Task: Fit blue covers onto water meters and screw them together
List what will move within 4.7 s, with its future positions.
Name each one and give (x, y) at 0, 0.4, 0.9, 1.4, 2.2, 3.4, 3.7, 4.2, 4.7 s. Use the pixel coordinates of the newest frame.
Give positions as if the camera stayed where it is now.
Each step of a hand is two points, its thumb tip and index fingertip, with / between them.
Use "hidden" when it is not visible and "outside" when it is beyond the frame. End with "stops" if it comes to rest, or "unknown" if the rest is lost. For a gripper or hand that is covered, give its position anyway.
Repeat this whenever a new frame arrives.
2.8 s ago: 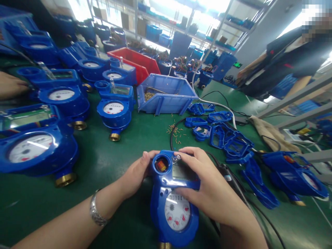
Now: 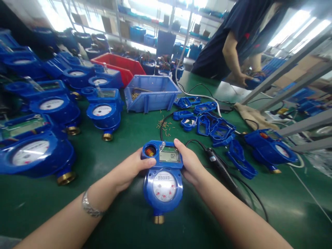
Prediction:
blue water meter with brass fittings: (163, 180) (169, 167) (160, 176) (154, 175) (156, 169) (142, 149) stops
blue meter cover with display window: (162, 155) (172, 189) (164, 200) (154, 206) (145, 194) (140, 173) (140, 174) (146, 171) (147, 173)
left hand: (159, 160)/(162, 149) (155, 191)/(156, 142) (142, 180)/(150, 163) (142, 166)/(154, 174) (153, 164)/(158, 165) (137, 147)/(144, 151) (137, 147)/(144, 152) (138, 147)/(141, 151) (139, 149)/(142, 152)
right hand: (171, 139)/(165, 146) (182, 188)/(177, 143) (172, 189)/(169, 159) (169, 196)/(162, 187) (160, 171)/(161, 171) (164, 134)/(167, 131) (166, 131)/(168, 130) (170, 131)/(174, 131) (158, 140)/(163, 143)

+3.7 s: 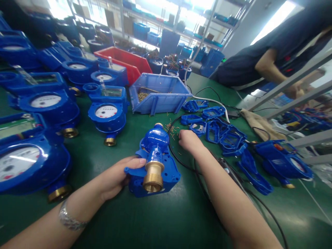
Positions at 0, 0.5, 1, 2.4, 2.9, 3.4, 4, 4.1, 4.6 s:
blue meter cover with display window: (152, 194) (159, 192) (159, 191) hidden hidden (156, 195) stops
right hand: (174, 137)/(176, 136) (186, 141)/(188, 140) (172, 152)/(176, 154) (187, 136)/(186, 139) (211, 136)/(199, 137) (191, 172)/(190, 169) (179, 179)/(177, 188) (179, 182)/(177, 191) (174, 137)/(175, 139)

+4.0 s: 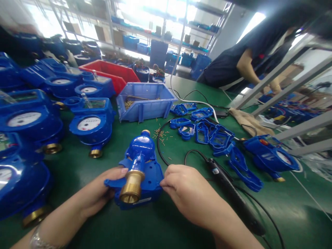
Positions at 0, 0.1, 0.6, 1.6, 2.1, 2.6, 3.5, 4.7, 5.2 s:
blue water meter with brass fittings: (139, 169) (139, 170) (138, 170) (137, 169) (136, 166) (134, 167) (147, 183) (151, 187) (154, 191)
blue meter cover with display window: (141, 203) (141, 203) (138, 203) (125, 206) (126, 204) (123, 208) (129, 223) (134, 227) (139, 230)
black electric screwdriver: (236, 196) (236, 196) (236, 196) (236, 196) (236, 196) (236, 196) (230, 187) (207, 129) (216, 138)
left hand: (132, 170)/(137, 173) (132, 169)/(137, 173) (132, 169)/(134, 174) (131, 169)/(138, 172) (131, 168)/(136, 168) (131, 175)/(136, 169) (138, 185)/(145, 178) (141, 188)/(150, 184) (146, 189)/(150, 180)
right hand: (162, 185)/(162, 195) (163, 187)/(162, 197) (162, 142)/(164, 143) (139, 199)/(137, 204) (134, 193)/(135, 201) (132, 197)/(137, 206) (220, 184)/(228, 171) (177, 147)/(188, 129) (180, 151)/(190, 140)

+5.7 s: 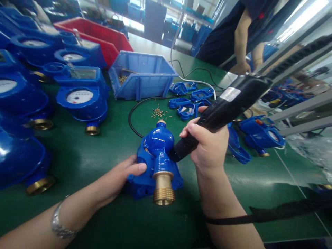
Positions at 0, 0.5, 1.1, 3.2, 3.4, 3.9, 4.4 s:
blue water meter with brass fittings: (157, 161) (158, 163) (161, 168) (158, 167) (155, 164) (155, 160) (155, 159)
blue meter cover with display window: (143, 194) (142, 198) (147, 199) (136, 197) stops
black electric screwdriver: (222, 114) (300, 157) (260, 172) (262, 173) hidden (204, 158) hidden
left hand: (147, 163)/(153, 157) (150, 163)/(155, 159) (153, 166)/(155, 159) (148, 163)/(153, 159) (149, 169)/(153, 156) (149, 170)/(153, 156) (150, 172)/(155, 160)
right hand: (188, 126)/(200, 110) (259, 154)/(282, 120) (222, 169)/(236, 151) unknown

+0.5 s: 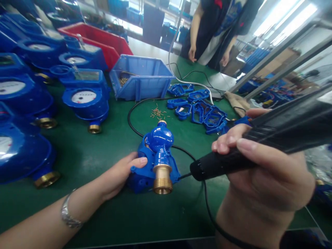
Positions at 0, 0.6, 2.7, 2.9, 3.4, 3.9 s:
black electric screwdriver: (270, 142) (241, 157) (234, 153) (202, 142) (186, 140) hidden
left hand: (149, 157)/(154, 155) (152, 159)/(153, 154) (147, 156)/(152, 154) (149, 161)/(152, 152) (149, 162)/(152, 152) (149, 164)/(154, 155)
right hand: (238, 140)/(254, 112) (212, 157)/(224, 141) unknown

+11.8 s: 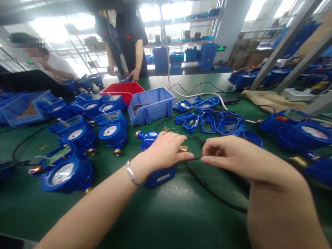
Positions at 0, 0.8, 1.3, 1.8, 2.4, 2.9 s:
blue water meter with brass fittings: (158, 158) (148, 158) (155, 158) (159, 157) (166, 156) (178, 154)
blue meter cover with display window: (162, 181) (161, 169) (171, 162) (175, 160) (181, 170) (186, 178)
left hand: (192, 154)/(185, 144) (141, 144)/(143, 145) (139, 144)/(145, 145) (152, 148)/(157, 149) (141, 162)/(136, 145) (162, 186)/(154, 165)
right hand: (200, 163)/(203, 163) (155, 164)/(154, 144) (165, 147)/(161, 140) (167, 143)/(161, 139) (176, 145)/(173, 143) (188, 137)/(176, 139)

